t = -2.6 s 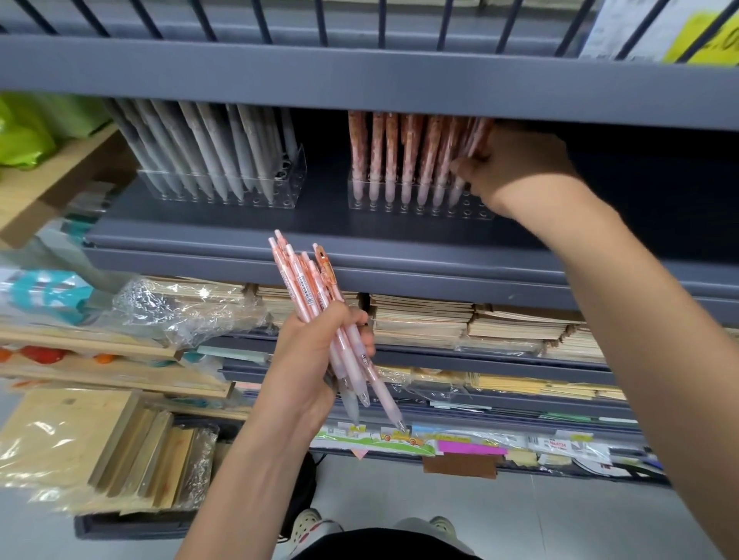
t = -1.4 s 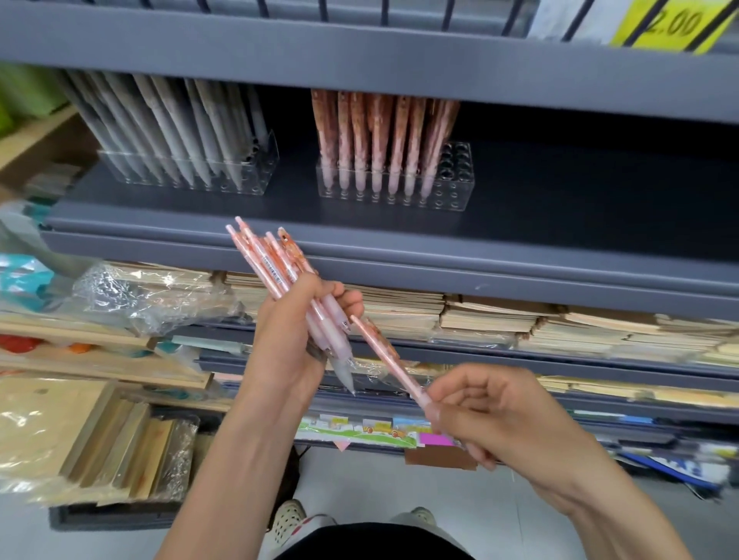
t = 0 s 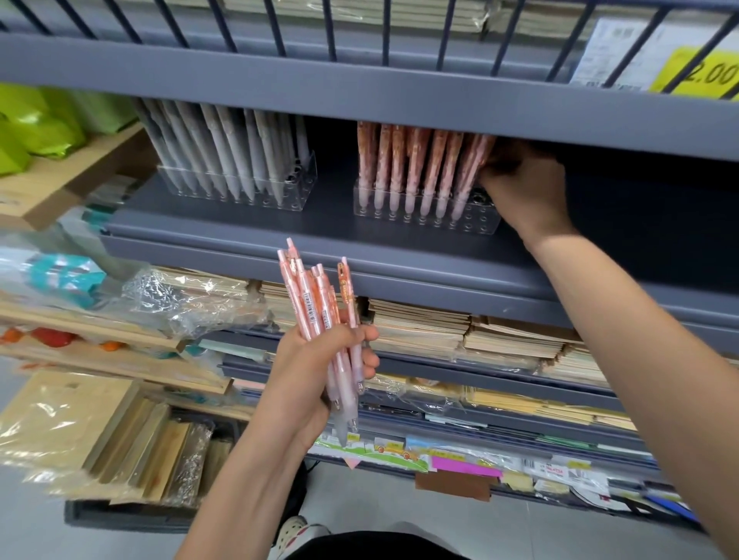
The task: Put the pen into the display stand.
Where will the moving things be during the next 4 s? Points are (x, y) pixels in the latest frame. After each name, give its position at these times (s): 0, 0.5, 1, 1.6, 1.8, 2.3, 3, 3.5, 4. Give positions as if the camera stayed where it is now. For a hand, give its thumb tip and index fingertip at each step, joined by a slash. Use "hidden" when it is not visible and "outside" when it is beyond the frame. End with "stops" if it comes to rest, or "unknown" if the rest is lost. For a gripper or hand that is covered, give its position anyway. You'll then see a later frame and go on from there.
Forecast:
bunch of pink and gray pens: (327, 335) (343, 334) (343, 339) (382, 340) (407, 341) (407, 343) (369, 347) (374, 343) (406, 347)
pink patterned pen: (352, 323) (368, 328) (369, 333) (414, 342) (446, 334) (563, 154) hidden hidden hidden
pink patterned pen: hidden hidden hidden hidden hidden hidden (384, 343) (398, 351) (462, 329)
pink patterned pen: hidden hidden hidden hidden hidden hidden hidden (393, 329) (424, 336)
left hand: (366, 336)/(371, 324) (380, 340)/(379, 329) (373, 344)/(376, 332) (421, 361)/(428, 355) (465, 365)/(451, 346) (446, 315)/(426, 331) (395, 335)/(394, 331) (413, 341)/(404, 352) (425, 328)/(448, 351)
right hand: (487, 168)/(480, 165) (486, 160)/(487, 147) (490, 149)/(495, 127) (418, 271)/(424, 284) (444, 276)/(449, 278) (668, 126)/(654, 134) (516, 120)/(509, 108) (447, 211)/(453, 232) (496, 269)/(495, 273)

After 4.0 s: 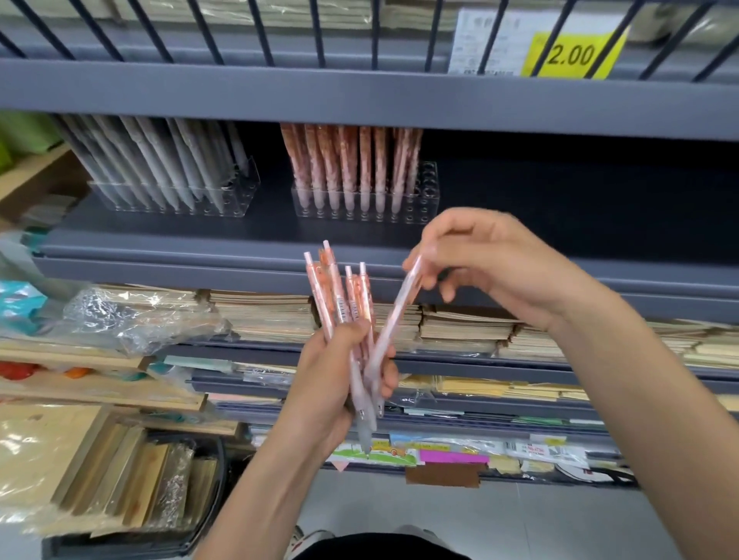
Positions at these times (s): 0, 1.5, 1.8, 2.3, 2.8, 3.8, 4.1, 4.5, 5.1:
bunch of pink and gray pens: (349, 341) (300, 355) (339, 350) (364, 343) (328, 343) (357, 357) (370, 355) (370, 353) (345, 364)
pink patterned pen: (394, 318) (409, 159) hidden hidden hidden hidden hidden hidden hidden
pink patterned pen: (368, 329) (334, 350) (373, 347) (470, 155) (417, 169) stops
pink patterned pen: hidden hidden (325, 307) (356, 301) (324, 300) (417, 234) (486, 144) (442, 149) hidden
pink patterned pen: hidden hidden hidden (383, 336) (348, 337) (382, 347) (394, 344) (396, 341) (374, 355)
left hand: (367, 321)/(388, 341) (335, 339)/(345, 348) (369, 339)/(378, 340) (392, 335)/(383, 341) (359, 341)/(350, 332) (391, 363)/(378, 369) (403, 356)/(385, 366) (406, 355)/(400, 361) (384, 348)/(392, 351)
right hand: (422, 256)/(422, 261) (410, 164)/(413, 193) (370, 286)/(377, 300) (536, 128)/(527, 129) (431, 117)/(432, 122) (447, 184)/(441, 193) (550, 150)/(539, 135) (468, 117)/(455, 124) (445, 108)/(435, 119)

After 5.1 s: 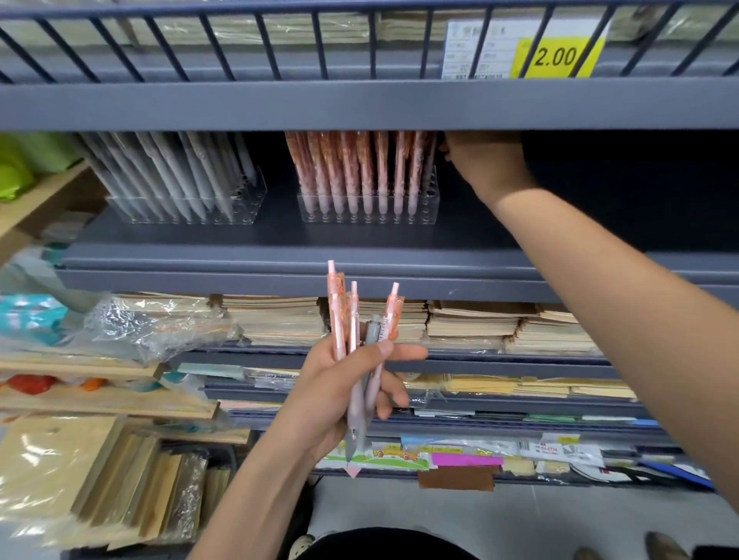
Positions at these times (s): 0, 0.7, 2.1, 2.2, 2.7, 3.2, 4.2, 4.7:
bunch of pink and gray pens: (354, 360) (354, 350) (320, 350) (317, 349) (273, 353) (167, 363) (111, 340) (122, 339)
pink patterned pen: (382, 350) (403, 330) (428, 161) (428, 161) hidden hidden hidden hidden
gray pen: (367, 367) (369, 359) (344, 357) (341, 358) (301, 369) (210, 317) (242, 153) hidden
pink patterned pen: (353, 346) (356, 338) (321, 344) (320, 344) (281, 348) (174, 361) (123, 344) (139, 337)
pink patterned pen: (338, 327) (338, 314) (301, 321) (299, 321) (261, 321) (157, 333) (119, 323) (131, 323)
left hand: (392, 343)/(400, 347) (384, 332)/(392, 329) (351, 325)/(359, 321) (347, 324)/(344, 328) (305, 329)/(329, 330) (195, 347)/(209, 349) (133, 328)/(128, 360) (137, 337)/(146, 354)
right hand: (441, 111)/(432, 123) (424, 275)/(426, 282) (446, 117)/(448, 114) (428, 152)/(420, 153) (314, 319)/(309, 314) (212, 295)/(213, 285) (237, 123)/(260, 126) (229, 147)/(212, 153)

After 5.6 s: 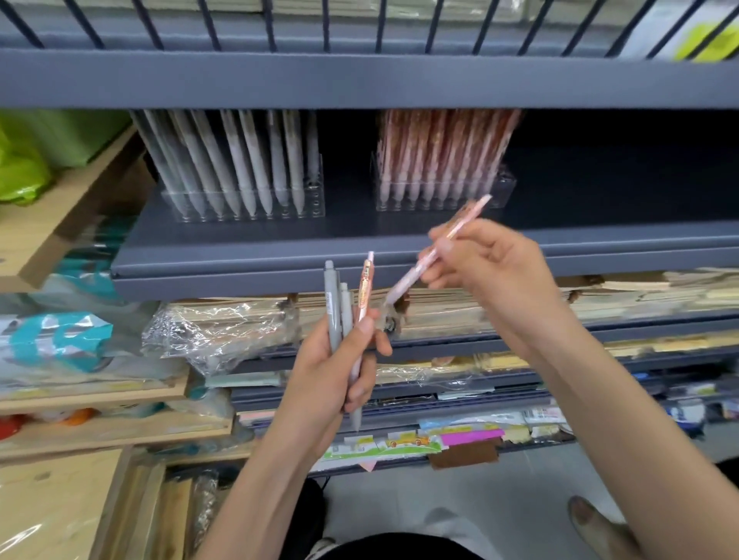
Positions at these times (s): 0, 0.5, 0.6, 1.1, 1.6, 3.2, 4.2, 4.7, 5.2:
bunch of pink and gray pens: (348, 335) (434, 309) (439, 307) (450, 320) (458, 322) (392, 330) hidden hidden hidden
pink patterned pen: (436, 251) (563, 140) (546, 142) (501, 155) hidden hidden hidden hidden hidden
pink patterned pen: (360, 315) (445, 289) (452, 286) (464, 300) (491, 297) (512, 159) hidden hidden hidden
light gray pen: (350, 352) (444, 321) (450, 319) (462, 329) (472, 325) (401, 326) (355, 146) (314, 153) (298, 152)
gray pen: (335, 323) (429, 295) (435, 293) (446, 310) (459, 308) (389, 327) (256, 329) (258, 316) (263, 267)
left hand: (368, 319)/(381, 322) (448, 302)/(456, 298) (455, 299)/(465, 294) (463, 309)/(472, 298) (485, 305)/(471, 305) (397, 330)/(410, 324) (261, 324)/(289, 324) (265, 327)/(271, 318) (265, 300)/(259, 283)
right hand: (441, 248)/(431, 241) (583, 144)/(579, 133) (568, 137)/(550, 141) (508, 132)/(508, 145) (498, 263)/(492, 273) (536, 129)/(524, 141) (409, 150)/(407, 163) (321, 99)/(328, 113) (296, 194)/(297, 218)

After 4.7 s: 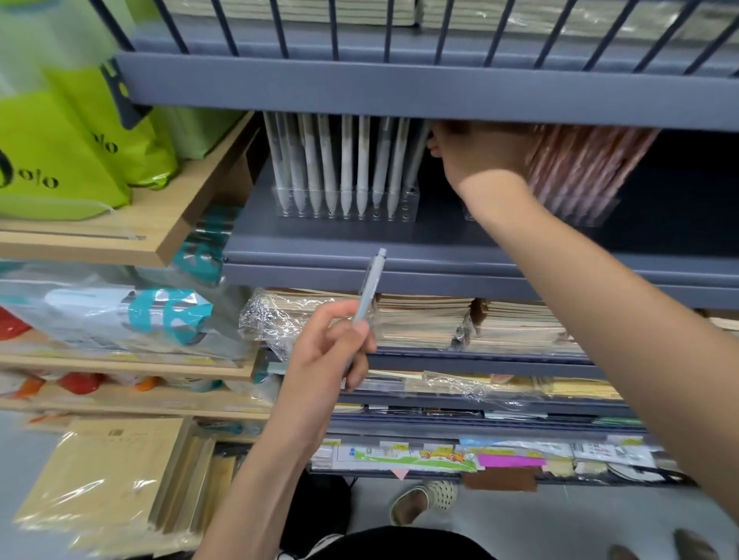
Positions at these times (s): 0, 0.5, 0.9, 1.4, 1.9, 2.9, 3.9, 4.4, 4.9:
gray pen: (363, 312) (375, 266) (447, 216) (432, 155) (421, 164) (413, 163) stops
left hand: (361, 323)/(371, 315) (366, 297)/(364, 281) (350, 251)/(352, 240) (317, 246)/(317, 239) (316, 246)/(318, 240) (282, 183)/(282, 173) (282, 179)/(275, 179) (280, 180)/(276, 179) (281, 177)/(265, 176)
right hand: (435, 108)/(433, 121) (411, 198)/(406, 222) (454, 202)/(446, 200) (457, 137)/(445, 139) (422, 148)/(427, 155) (412, 180)/(422, 176) stops

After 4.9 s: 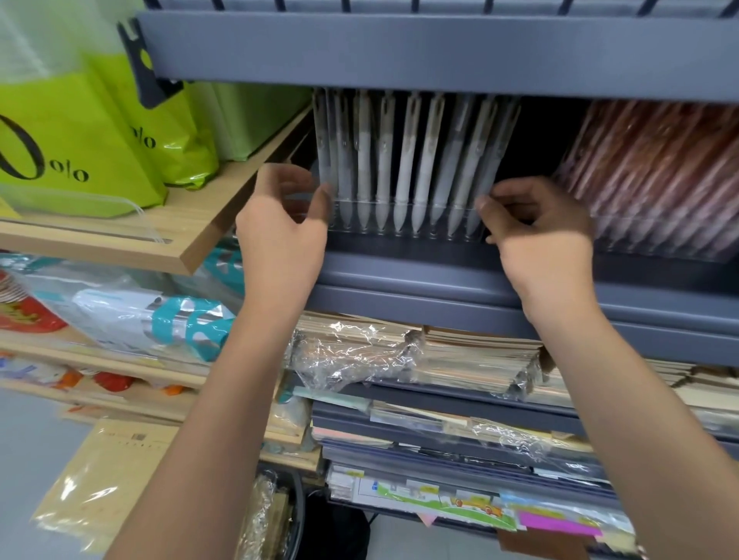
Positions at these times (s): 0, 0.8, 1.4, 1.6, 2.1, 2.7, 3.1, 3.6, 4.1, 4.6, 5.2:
left hand: (326, 181)/(309, 179) (343, 186)/(338, 181) (341, 186)/(338, 181) (344, 185)/(333, 183) (360, 183)/(357, 174) (366, 182)/(361, 185) (366, 182)/(362, 188) (381, 181)/(377, 185) (380, 185)/(380, 181) (381, 178)/(377, 180) (402, 177)/(401, 175)

